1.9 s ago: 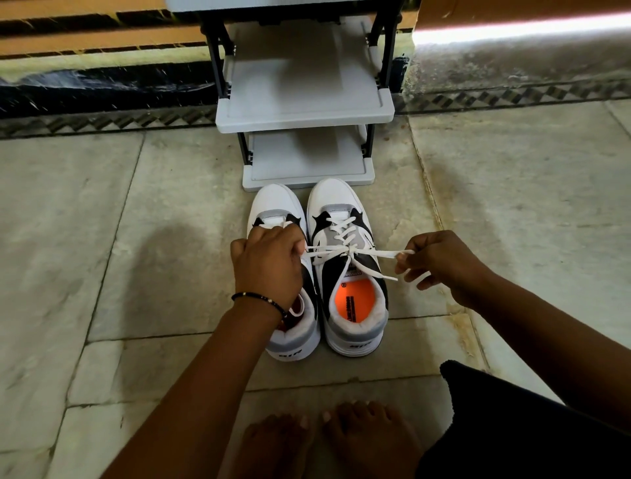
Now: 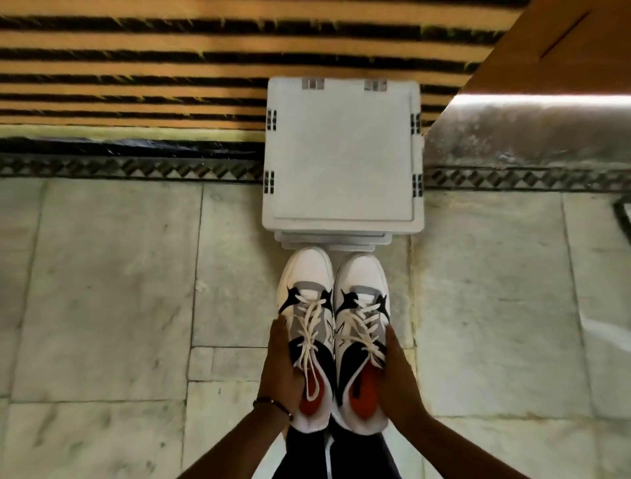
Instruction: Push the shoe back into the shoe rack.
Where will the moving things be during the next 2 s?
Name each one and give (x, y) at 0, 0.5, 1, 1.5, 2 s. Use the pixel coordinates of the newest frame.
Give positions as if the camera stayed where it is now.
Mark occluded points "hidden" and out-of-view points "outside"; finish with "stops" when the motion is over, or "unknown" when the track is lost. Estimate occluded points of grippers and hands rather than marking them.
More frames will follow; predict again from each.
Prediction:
white and black sneaker: hidden hidden (316, 144) (317, 129) (326, 25)
white and black sneaker: hidden hidden (386, 142) (381, 134) (429, 33)

